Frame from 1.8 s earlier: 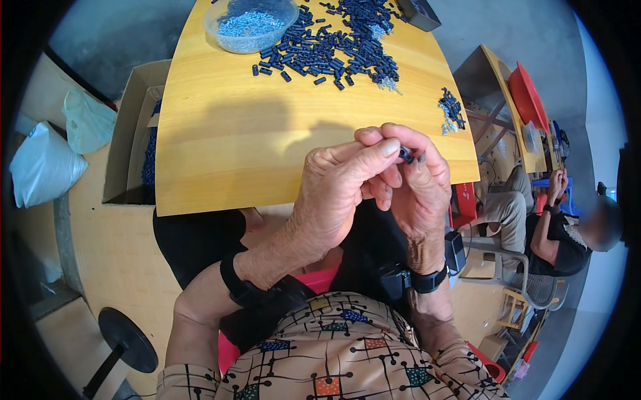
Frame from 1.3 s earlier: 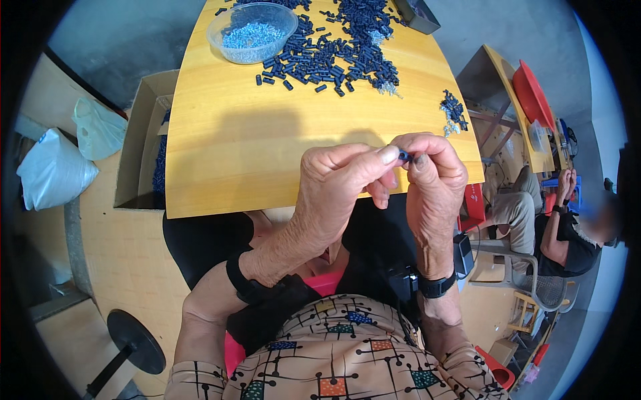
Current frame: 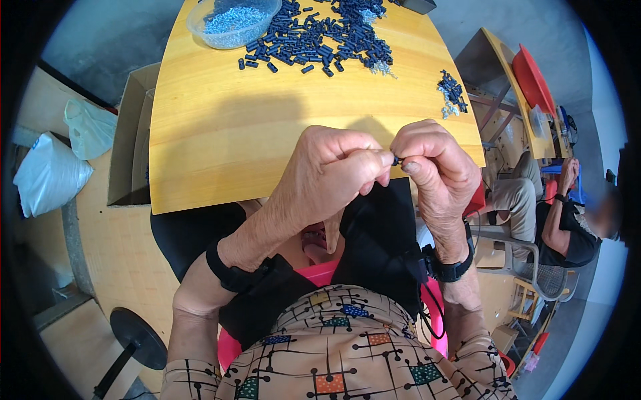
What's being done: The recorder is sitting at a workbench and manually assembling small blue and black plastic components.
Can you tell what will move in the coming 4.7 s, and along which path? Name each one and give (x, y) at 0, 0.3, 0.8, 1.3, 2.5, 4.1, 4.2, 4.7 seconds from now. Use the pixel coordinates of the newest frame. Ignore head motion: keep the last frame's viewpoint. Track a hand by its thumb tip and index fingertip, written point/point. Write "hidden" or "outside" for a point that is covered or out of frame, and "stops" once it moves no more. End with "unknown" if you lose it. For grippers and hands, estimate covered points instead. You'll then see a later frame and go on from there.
small dark blue plastic component: (396, 160) (399, 161) (400, 168) (407, 176) (404, 161) (359, 138) (360, 138) hidden
left hand: (380, 156)/(380, 180) (383, 157)/(385, 181) (383, 164)/(386, 182) (392, 172)/(395, 191) (396, 164)/(396, 176) (352, 142)/(353, 133) (354, 141)/(352, 135) (352, 143)/(354, 139)
right hand: (397, 160)/(403, 154) (403, 159)/(401, 150) (418, 158)/(389, 139) (419, 170)/(395, 151) (415, 153)/(397, 137) (389, 71)/(368, 77) (381, 49)/(354, 52) (353, 53)/(328, 58)

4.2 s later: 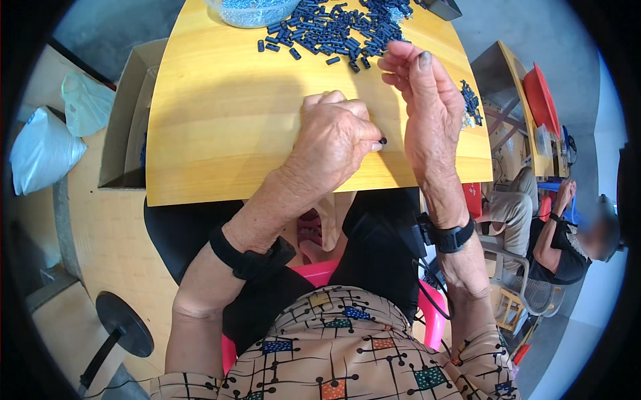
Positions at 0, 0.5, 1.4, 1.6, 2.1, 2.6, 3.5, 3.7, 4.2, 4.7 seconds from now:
left hand: (375, 144)/(374, 137) (373, 145)/(375, 142) (368, 149)/(370, 145) (372, 147)/(373, 142) (373, 148)/(375, 141) (370, 153)/(371, 147) (370, 151)/(372, 144) (368, 155)/(373, 152) (370, 149)/(378, 144) (367, 148)/(374, 144)
right hand: (422, 54)/(390, 51) (392, 53)/(359, 53) (426, 66)/(381, 58) (442, 72)/(394, 58) (438, 81)/(390, 72) (413, 67)/(368, 70) (397, 66)/(359, 72) (395, 70)/(353, 76) (381, 72)/(340, 82) (376, 82)/(338, 74)

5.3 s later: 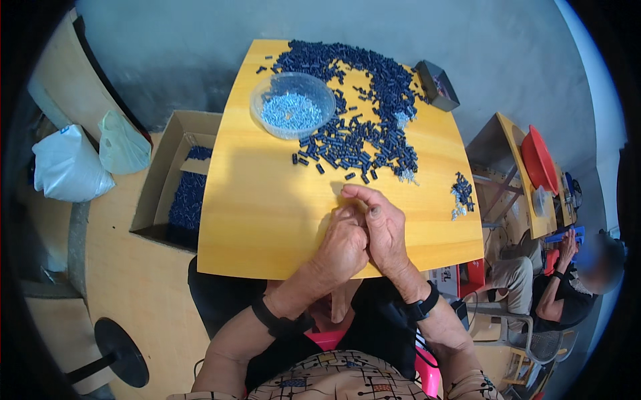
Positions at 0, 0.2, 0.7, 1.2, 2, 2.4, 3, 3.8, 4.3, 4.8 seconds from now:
small dark blue plastic component: hidden hidden hidden hidden (379, 225) (382, 222) (391, 238) hidden hidden hidden
left hand: (375, 236)/(377, 233) (374, 239)/(378, 233) (373, 237)/(376, 231) (382, 227)/(376, 220) (375, 230)/(374, 222) (377, 231)/(374, 224) (386, 243)/(389, 240) (154, 194)/(157, 201) (168, 204)/(168, 205) (213, 226)/(212, 203)
right hand: (374, 205)/(351, 190) (371, 205)/(349, 191) (373, 209)/(349, 188) (356, 200)/(347, 184) (434, 172)/(400, 158) (397, 227)/(392, 210) (387, 244)/(394, 228) (433, 239)/(440, 215) (400, 274)/(413, 232) (391, 273)/(405, 228)

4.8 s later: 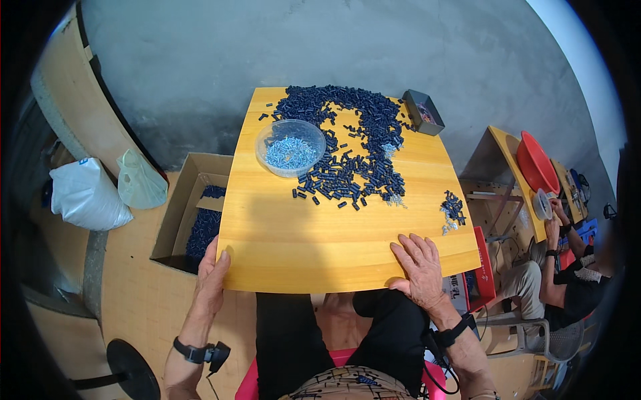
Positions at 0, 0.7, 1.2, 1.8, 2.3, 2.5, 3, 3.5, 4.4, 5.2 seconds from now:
pile of dark blue plastic components: (349, 133) (349, 133) (349, 133) (329, 136) (330, 136) (330, 138) (335, 140) (335, 139) (336, 140) (330, 138)
left hand: (227, 249)/(226, 232) (199, 222)/(190, 196) (285, 75)/(283, 70) (311, 88)/(310, 84) (321, 88)/(324, 83) (327, 93)/(331, 88) (331, 91)/(335, 85) (330, 91)/(333, 88) (311, 99)/(313, 97) (286, 97)/(285, 90)
right hand: (386, 287)/(397, 246) (421, 241)/(421, 207) (380, 87)/(381, 88) (347, 89)/(349, 88) (335, 87)/(338, 85) (334, 89)/(337, 89) (362, 92)/(364, 92) (354, 88)/(354, 88) (375, 98)/(376, 99) (352, 92)/(352, 90)

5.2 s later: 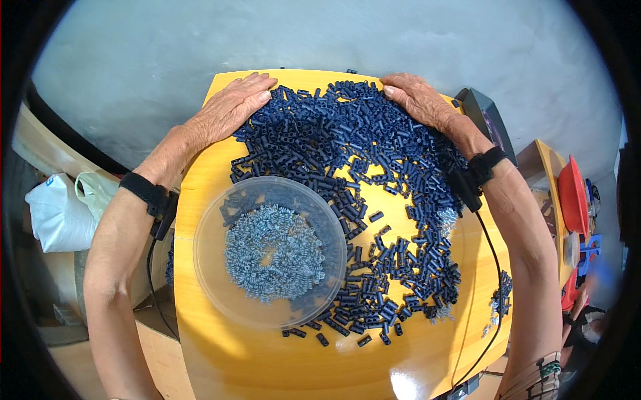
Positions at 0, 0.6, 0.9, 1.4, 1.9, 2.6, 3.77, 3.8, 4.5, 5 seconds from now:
pile of dark blue plastic components: (346, 162) (373, 168) stops
left hand: (269, 97)/(270, 78) (185, 135)/(188, 119) (288, 74)/(308, 65) (339, 71)/(356, 74) (346, 76)/(344, 71) (345, 89)/(356, 87) (194, 207)/(205, 208) (194, 207)/(205, 207) (213, 391)/(187, 339) outside
right hand: (389, 88)/(385, 80) (459, 245)/(459, 202) (462, 344)/(472, 310) (451, 372)/(458, 345) (457, 351)/(462, 333) (455, 361)/(460, 337) (438, 388)/(450, 351) (438, 389)/(450, 351) (449, 395)/(465, 373) (399, 316)/(401, 298)

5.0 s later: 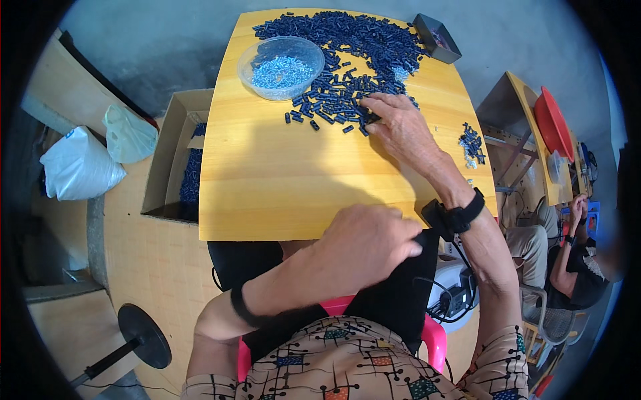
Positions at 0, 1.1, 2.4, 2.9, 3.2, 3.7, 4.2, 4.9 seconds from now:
dark blue plastic sleeve: hidden hidden hidden hidden hidden (379, 130) (377, 125) (365, 133)
left hand: (400, 253)/(401, 233) (409, 244)/(414, 241) (344, 139)/(340, 133) (342, 144)/(345, 125) (340, 147)/(345, 127) (344, 145)/(348, 127) (339, 141)/(346, 124) (354, 141)/(356, 124)
right hand: (373, 124)/(369, 102) (374, 109)/(367, 99) (379, 102)/(382, 103) (394, 146)/(395, 139) (392, 132)/(393, 123) (389, 129)/(389, 125) (381, 130)/(381, 124) (373, 138)/(376, 132)

